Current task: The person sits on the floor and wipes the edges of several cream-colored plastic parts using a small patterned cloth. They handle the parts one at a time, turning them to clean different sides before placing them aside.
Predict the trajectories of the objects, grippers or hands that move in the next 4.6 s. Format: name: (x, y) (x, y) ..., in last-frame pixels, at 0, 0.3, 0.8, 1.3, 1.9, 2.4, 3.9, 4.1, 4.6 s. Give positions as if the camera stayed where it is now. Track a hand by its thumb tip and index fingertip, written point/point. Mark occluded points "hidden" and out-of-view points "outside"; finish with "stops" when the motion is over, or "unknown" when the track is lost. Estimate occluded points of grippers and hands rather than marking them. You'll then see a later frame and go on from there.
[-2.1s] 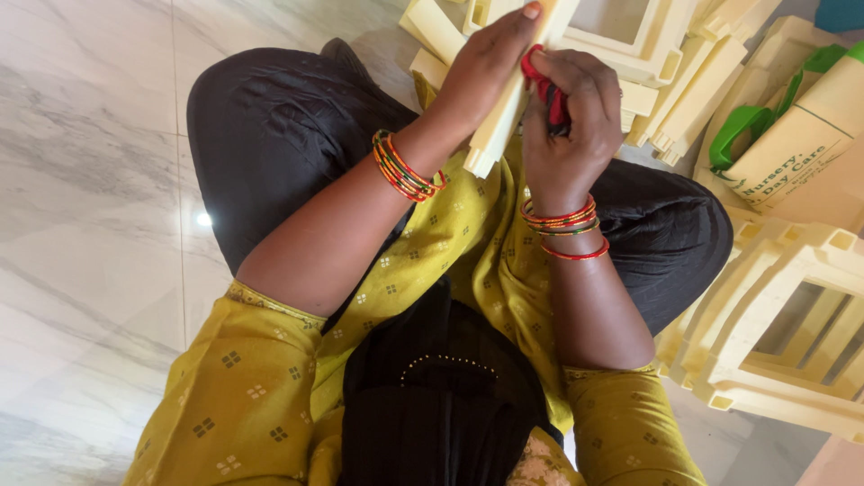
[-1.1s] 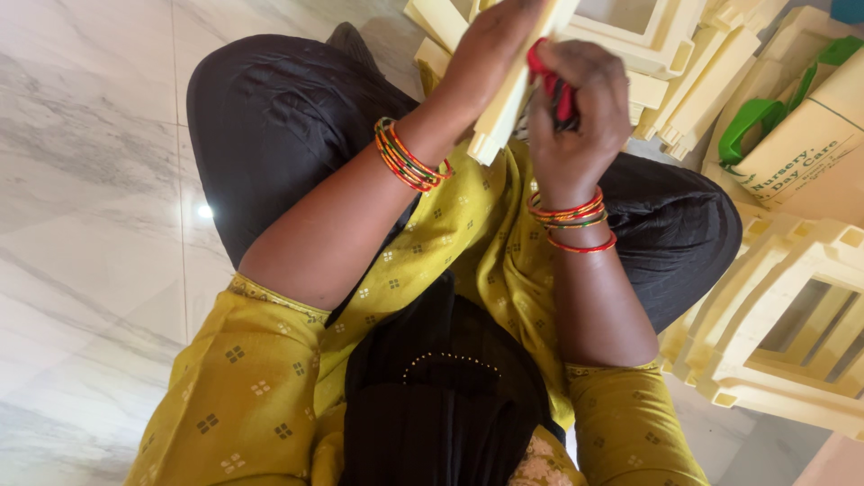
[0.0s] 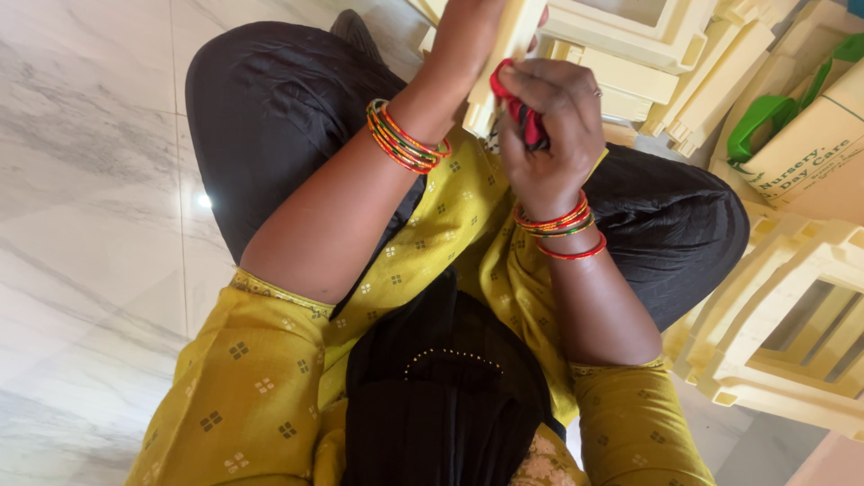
cream plastic slat: (508, 40) (511, 42) (553, 88) (527, 70) (526, 71) (538, 81) (519, 48) (527, 67) (508, 28)
red and black patterned cloth: (522, 113) (524, 116) (640, 51) (576, 74) (573, 77) (601, 63) (536, 107) (573, 80) (512, 132)
left hand: outside/(531, 17) outside/(535, 22) (588, 20)/(604, 37) outside/(553, 39) outside/(549, 30) (564, 7)/(575, 37) outside/(536, 8) outside/(550, 32) outside/(521, 9)
right hand: (512, 99)/(513, 75) (517, 96)/(521, 74) (631, 31)/(650, 14) (567, 62)/(580, 30) (565, 66)/(575, 36) (589, 55)/(603, 21) (531, 85)/(533, 66) (559, 68)/(565, 38) (504, 116)/(504, 93)

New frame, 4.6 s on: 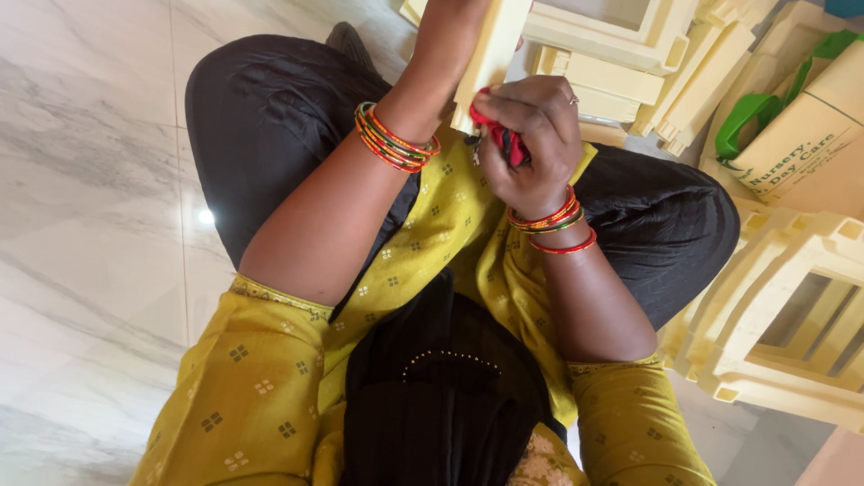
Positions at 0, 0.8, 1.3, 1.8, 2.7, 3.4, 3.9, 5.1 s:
cream plastic slat: (497, 38) (545, 95) (531, 83) (536, 84) (528, 69) (516, 43) (492, 13) (515, 61)
red and black patterned cloth: (501, 138) (642, 56) (612, 62) (622, 58) (602, 68) (567, 95) (538, 116) (569, 81)
left hand: outside/(509, 19) (574, 18)/(586, 50) (548, 5)/(560, 40) (554, 11)/(566, 47) outside/(564, 27) outside outside outside/(556, 11)
right hand: (493, 123)/(490, 101) (629, 37)/(647, 18) (592, 52)/(608, 14) (606, 42)/(623, 10) (589, 54)/(599, 20) (555, 83)/(559, 51) (526, 104)/(525, 76) (563, 64)/(572, 34)

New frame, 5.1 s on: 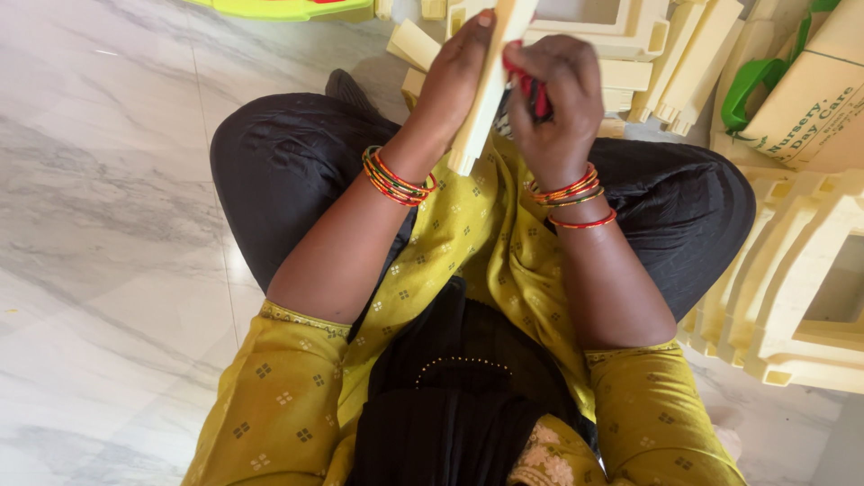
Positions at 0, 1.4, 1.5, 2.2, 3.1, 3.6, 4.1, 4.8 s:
cream plastic slat: (490, 78) (460, 46) (457, 43) (513, 106) (490, 86) (505, 100) (477, 68) (460, 45)
red and black patterned cloth: (531, 89) (483, 140) (477, 149) (597, 49) (536, 95) (567, 73) (513, 109) (498, 134)
left hand: (484, 17)/(522, 27) outside/(465, 13) outside (524, 32)/(548, 26) (498, 18)/(522, 17) (516, 37)/(537, 35) (472, 11)/(501, 26) outside/(462, 15)
right hand: (524, 75)/(521, 48) (474, 131)/(459, 110) (470, 143)/(457, 125) (586, 35)/(599, 20) (524, 81)/(527, 62) (550, 60)/(557, 39) (500, 97)/(502, 77) (479, 123)/(479, 106)

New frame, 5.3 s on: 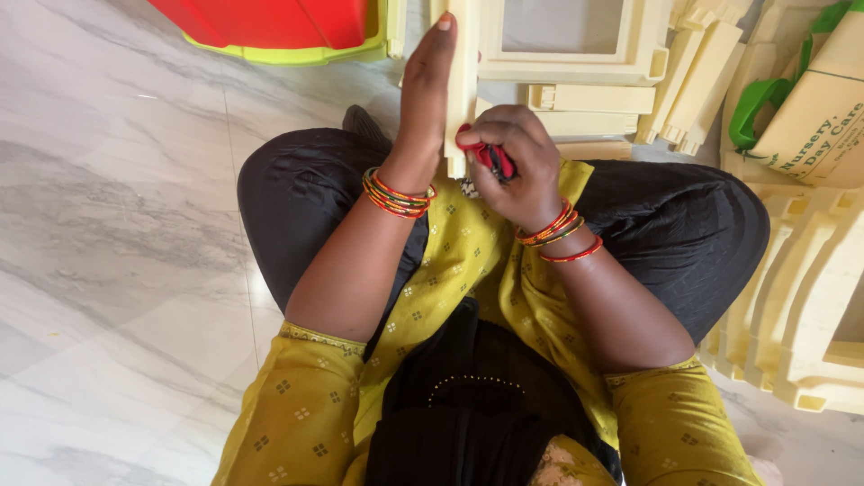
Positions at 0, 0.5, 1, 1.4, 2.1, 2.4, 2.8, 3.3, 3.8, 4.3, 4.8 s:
cream plastic slat: (462, 74) (499, 120) (486, 115) (502, 130) (504, 133) (486, 116) (480, 108) (469, 91) (498, 117) (489, 113) (504, 127)
red and black patterned cloth: (490, 159) (571, 89) (522, 120) (560, 92) (572, 88) (523, 120) (510, 131) (482, 165) (547, 105) (529, 113) (572, 86)
left hand: (446, 25)/(471, 37) (504, 66)/(526, 82) (492, 56)/(510, 83) (512, 74)/(531, 92) (517, 79)/(539, 81) (493, 58)/(511, 75) (486, 51)/(503, 71) (457, 33)/(474, 47) (499, 58)/(523, 74) (490, 54)/(517, 69) (509, 72)/(536, 78)
right hand: (475, 150)/(471, 134) (557, 79)/(564, 58) (507, 101)/(514, 88) (543, 77)/(551, 63) (556, 72)/(564, 55) (506, 104)/(512, 90) (495, 115)/(500, 100) (466, 153)/(463, 140) (532, 90)/(539, 73) (519, 103)/(522, 89) (555, 73)/(561, 58)

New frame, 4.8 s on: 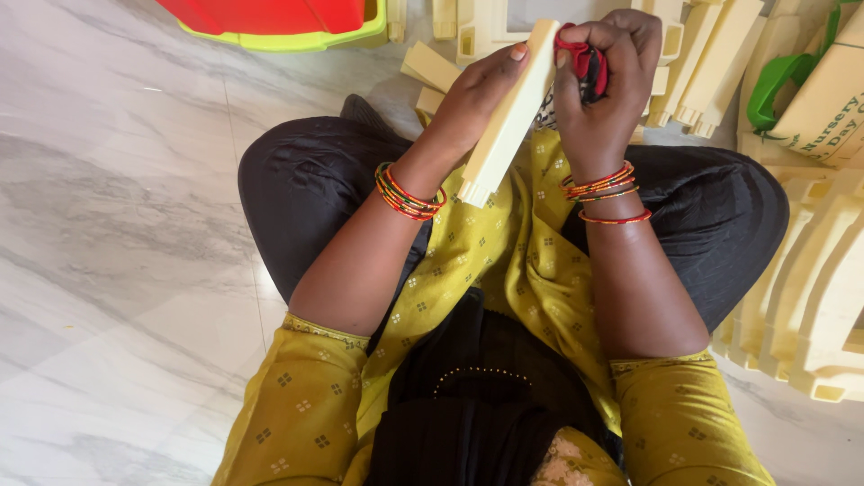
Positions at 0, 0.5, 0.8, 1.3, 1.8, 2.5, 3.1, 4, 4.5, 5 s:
cream plastic slat: (510, 115) (487, 87) (497, 97) (476, 75) (468, 69) (505, 117) (495, 108) (490, 90) (477, 77) (504, 119)
red and black patterned cloth: (582, 70) (515, 117) (536, 96) (499, 131) (496, 139) (578, 69) (547, 89) (531, 108) (518, 146) (572, 75)
left hand: (517, 57)/(544, 63) (476, 28)/(509, 42) (490, 35)/(521, 44) (451, 16)/(489, 24) (434, 5)/(476, 20) (516, 53)/(539, 71) (496, 37)/(532, 51) (478, 24)/(518, 31) (458, 12)/(479, 12) (515, 46)/(535, 40)
right hand: (565, 57)/(571, 41) (503, 110)/(501, 92) (517, 87)/(527, 69) (482, 121)/(486, 107) (482, 134)/(479, 119) (562, 55)/(570, 38) (530, 75)/(536, 62) (508, 101)/(513, 85) (500, 133)/(502, 122) (561, 72)/(558, 57)

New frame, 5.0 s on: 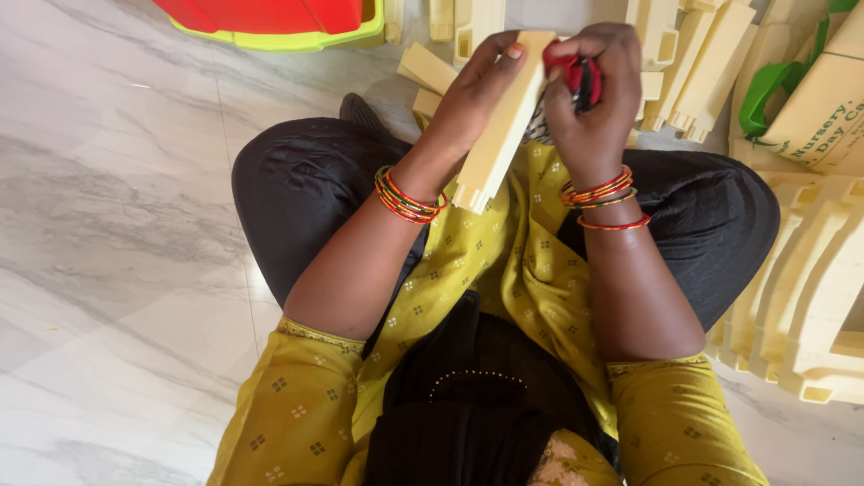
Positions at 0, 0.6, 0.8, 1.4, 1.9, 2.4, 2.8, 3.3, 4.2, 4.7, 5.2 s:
cream plastic slat: (505, 121) (508, 122) (503, 116) (495, 110) (464, 74) (510, 117) (495, 110) (516, 123) (463, 76) (479, 46) (460, 52)
red and black patterned cloth: (574, 78) (581, 75) (559, 89) (544, 100) (501, 150) (584, 76) (544, 107) (583, 79) (501, 148) (527, 107) (495, 120)
left hand: (516, 49)/(536, 43) (520, 58)/(534, 59) (515, 44)/(526, 47) (498, 42)/(512, 38) (442, 9)/(458, 9) (517, 45)/(541, 55) (514, 37)/(540, 59) (523, 56)/(552, 83) (434, 21)/(460, 28) (460, 14)/(482, 4) (435, 18)/(455, 12)
right hand: (563, 75)/(560, 60) (565, 70)/(567, 55) (550, 87)/(547, 66) (530, 97)/(526, 76) (490, 149)/(481, 130) (565, 65)/(569, 47) (529, 101)/(529, 82) (563, 69)/(571, 51) (475, 151)/(478, 127) (505, 98)/(522, 82) (479, 113)/(482, 87)

